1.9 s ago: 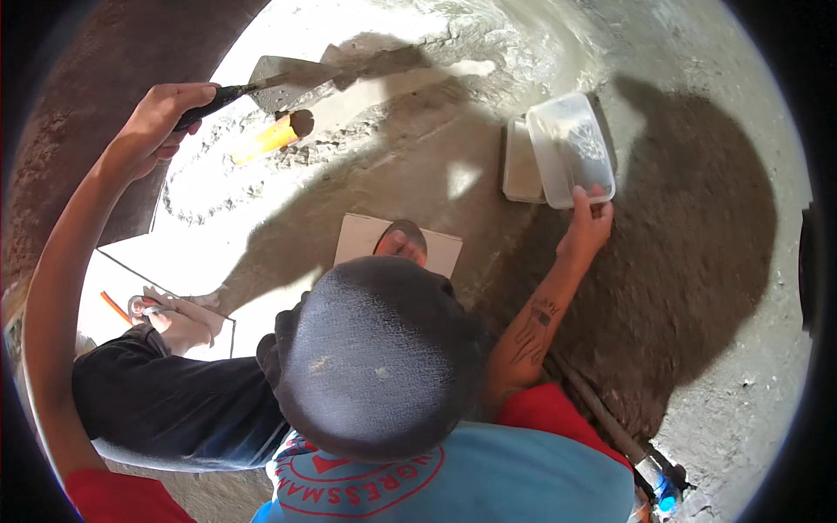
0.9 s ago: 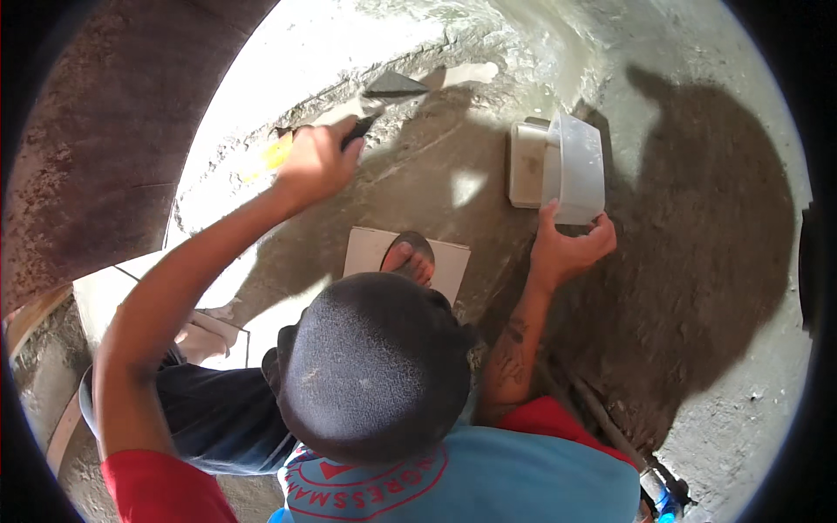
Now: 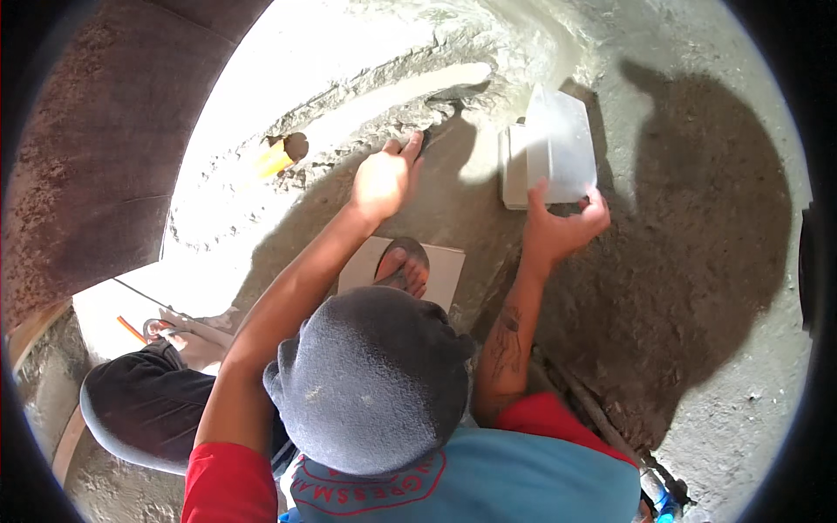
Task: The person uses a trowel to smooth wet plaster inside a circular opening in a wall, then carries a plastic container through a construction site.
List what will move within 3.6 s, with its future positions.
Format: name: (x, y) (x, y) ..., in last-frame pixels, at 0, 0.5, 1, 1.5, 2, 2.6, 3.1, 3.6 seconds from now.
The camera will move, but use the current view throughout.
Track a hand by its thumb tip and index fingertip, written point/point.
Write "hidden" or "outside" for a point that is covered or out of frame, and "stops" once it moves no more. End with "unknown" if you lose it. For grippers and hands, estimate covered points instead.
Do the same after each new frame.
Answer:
metal trowel with black handle: (438, 111) (430, 91) (288, 93) (207, 172) (169, 152) (166, 152) (156, 147) (162, 139)
clear plastic scooping container: (560, 146) (547, 151) (434, 90) (501, 74) (498, 75) (448, 86) (357, 126) (413, 98)
left hand: (418, 159)/(416, 133) (418, 129)/(413, 106) (257, 94)/(257, 82) (165, 216)/(189, 209) (121, 211)/(146, 212) (121, 208)/(146, 209) (116, 204)/(140, 193) (115, 203)/(142, 186)
right hand: (541, 182)/(591, 188) (532, 187)/(578, 189) (443, 114)/(475, 106) (505, 90)/(534, 87) (501, 92)/(530, 88) (457, 110)/(488, 95) (370, 139)/(390, 126) (456, 132)/(444, 123)

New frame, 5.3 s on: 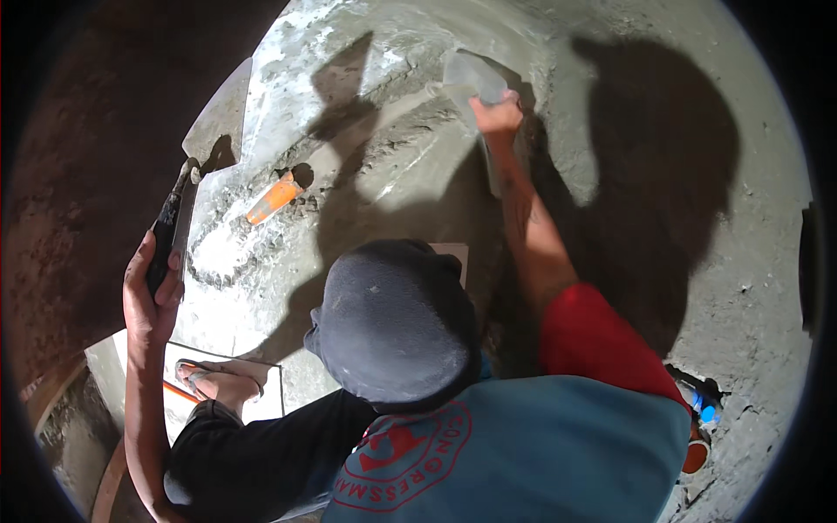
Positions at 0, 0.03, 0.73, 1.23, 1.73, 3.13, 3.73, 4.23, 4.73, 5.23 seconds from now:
metal trowel with black handle: (196, 165) (194, 167) (181, 169) (182, 169) (178, 163) (197, 170) (257, 182) (357, 101) (462, 62) (478, 75)
clear plastic scooping container: (475, 81) (472, 80) (398, 115) (338, 155) (343, 150) (539, 162) (471, 89) (475, 72) stops
left hand: (146, 238)/(162, 233) (146, 238)/(162, 234) (139, 239)/(157, 232) (141, 237)/(156, 229) (137, 231)/(152, 224) (153, 231)/(166, 233) (203, 222)/(223, 225) (332, 106)/(341, 121) (467, 42)/(471, 45) (511, 55)/(520, 53)
right hand: (473, 95)/(503, 91) (470, 92)/(500, 86) (405, 133)/(433, 107) (346, 179)/(368, 148) (366, 159)/(373, 155) (535, 186)/(563, 174) (481, 83)/(503, 93) (522, 66)/(541, 81) (529, 146)/(535, 152) (527, 158)/(533, 161)

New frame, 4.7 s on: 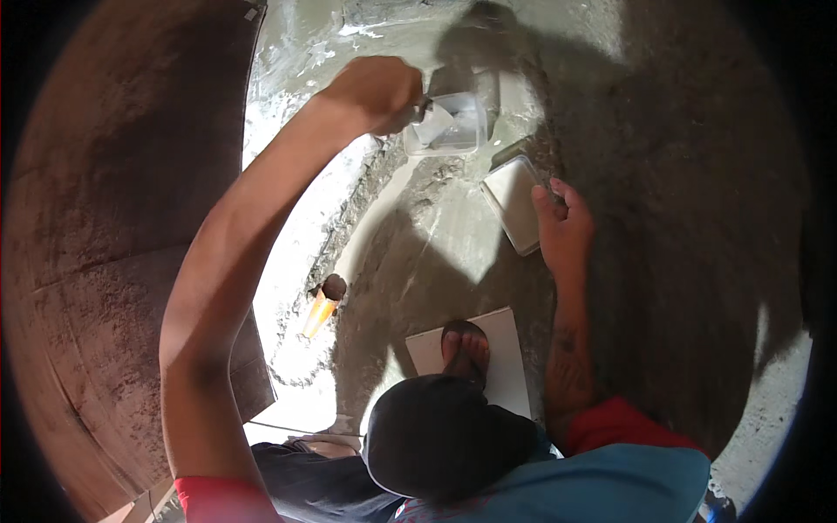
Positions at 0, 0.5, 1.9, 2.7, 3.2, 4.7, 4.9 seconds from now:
metal trowel with black handle: (426, 115) (458, 111) (448, 66) (448, 66) hidden hidden hidden
plastic container of murky water: (518, 204) (518, 204) (515, 205) (519, 207) (416, 181) hidden hidden
left hand: (402, 106)/(412, 102) (473, 78)/(484, 65) (462, 173)/(455, 176) (488, 168)/(486, 166) (321, 175)/(329, 173) unknown
right hand: (538, 190)/(554, 185) (543, 203)/(557, 196) (551, 232)/(554, 232) (554, 230)/(551, 231) (497, 170)/(493, 164) unknown

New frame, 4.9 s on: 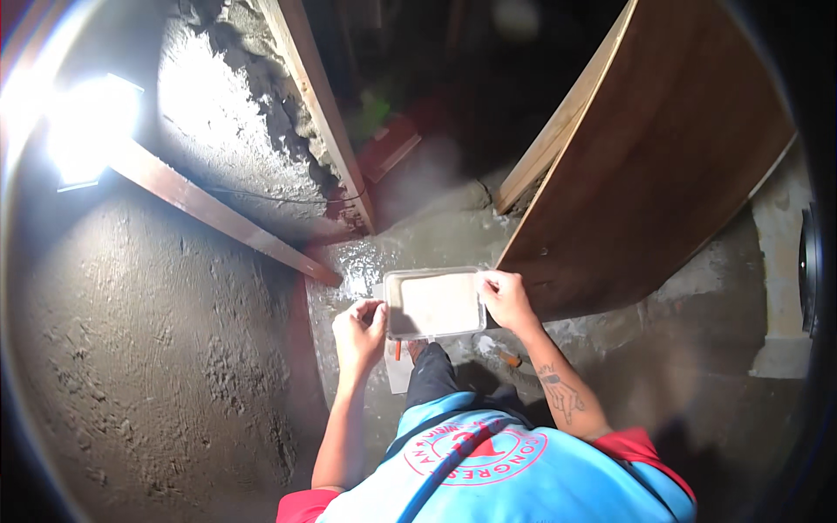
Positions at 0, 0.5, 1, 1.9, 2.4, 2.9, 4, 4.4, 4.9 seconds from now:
plastic container of murky water: (434, 302) (419, 222) (423, 124) (455, 35) (431, 2) outside outside (315, 6) (257, 25)
left hand: (383, 304)/(380, 304) (364, 214)/(365, 219) (373, 121)/(371, 124) (414, 28)/(416, 28) outside/(398, 2) outside (347, 6)/(348, 13) (305, 14)/(305, 19) (251, 33)/(253, 37)
right hand: (482, 279)/(484, 283) (468, 203)/(467, 205) (468, 110)/(469, 114) (489, 27)/(487, 31) outside outside outside outside/(308, 2) (251, 19)/(247, 25)

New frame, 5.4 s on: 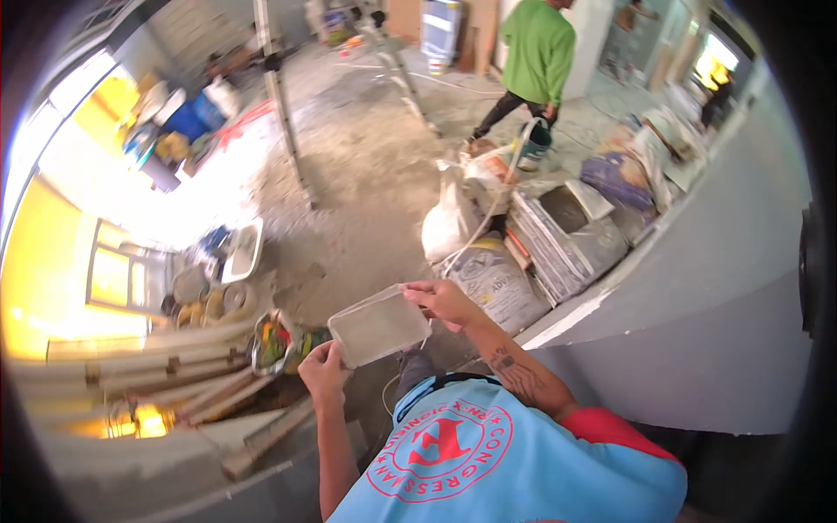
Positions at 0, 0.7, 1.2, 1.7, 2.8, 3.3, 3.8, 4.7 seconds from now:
plastic container of murky water: (379, 326) (383, 183) (407, 117) (433, 82) (535, 70) (541, 58) (511, 42) (397, 20)
left hand: (336, 339)/(340, 340) (351, 177)/(352, 182) (382, 112)/(383, 116) (416, 71)/(416, 74) (526, 56)/(526, 59) (529, 40)/(527, 46) (454, 38)/(455, 44) (379, 55)/(384, 60)
right hand: (409, 289)/(403, 285) (416, 168)/(412, 177) (433, 110)/(429, 115) (455, 86)/(451, 87) (546, 82)/(547, 83) (558, 70)/(554, 71) (525, 41)/(520, 43) (408, 15)/(406, 18)

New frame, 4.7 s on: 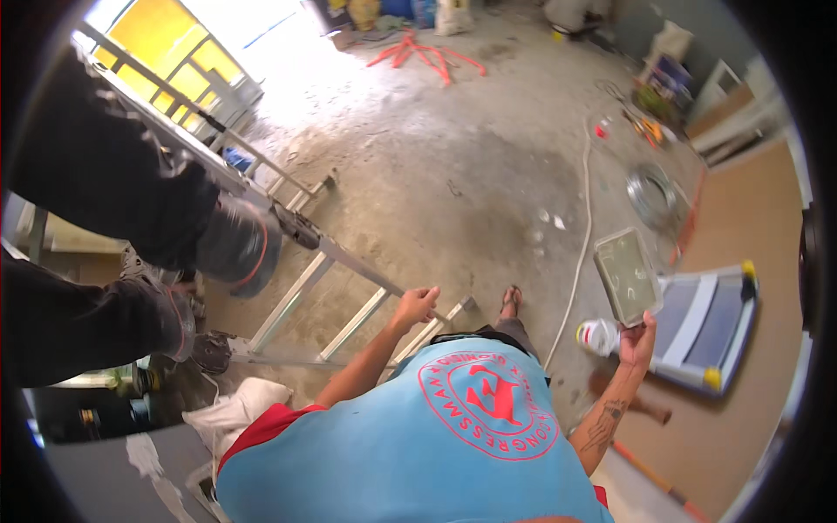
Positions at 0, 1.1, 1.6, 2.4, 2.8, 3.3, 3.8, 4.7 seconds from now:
plastic container of murky water: (628, 276) (431, 40) (364, 25) (287, 34) (260, 44) (235, 57) (206, 74) (192, 95)
left hand: (437, 284)/(436, 296) (366, 159)/(373, 169) (359, 174)/(372, 179) (271, 103)/(278, 110) (259, 99)/(266, 105) (293, 107)/(304, 104) (222, 120)/(231, 119) (250, 86)/(259, 85)
right hand: (646, 311)/(643, 299) (458, 34)/(452, 36) (382, 13)/(378, 18) (298, 21)/(297, 28) (268, 31)/(267, 38) (241, 45)/(240, 51) (212, 62)/(210, 68) (193, 85)/(193, 92)

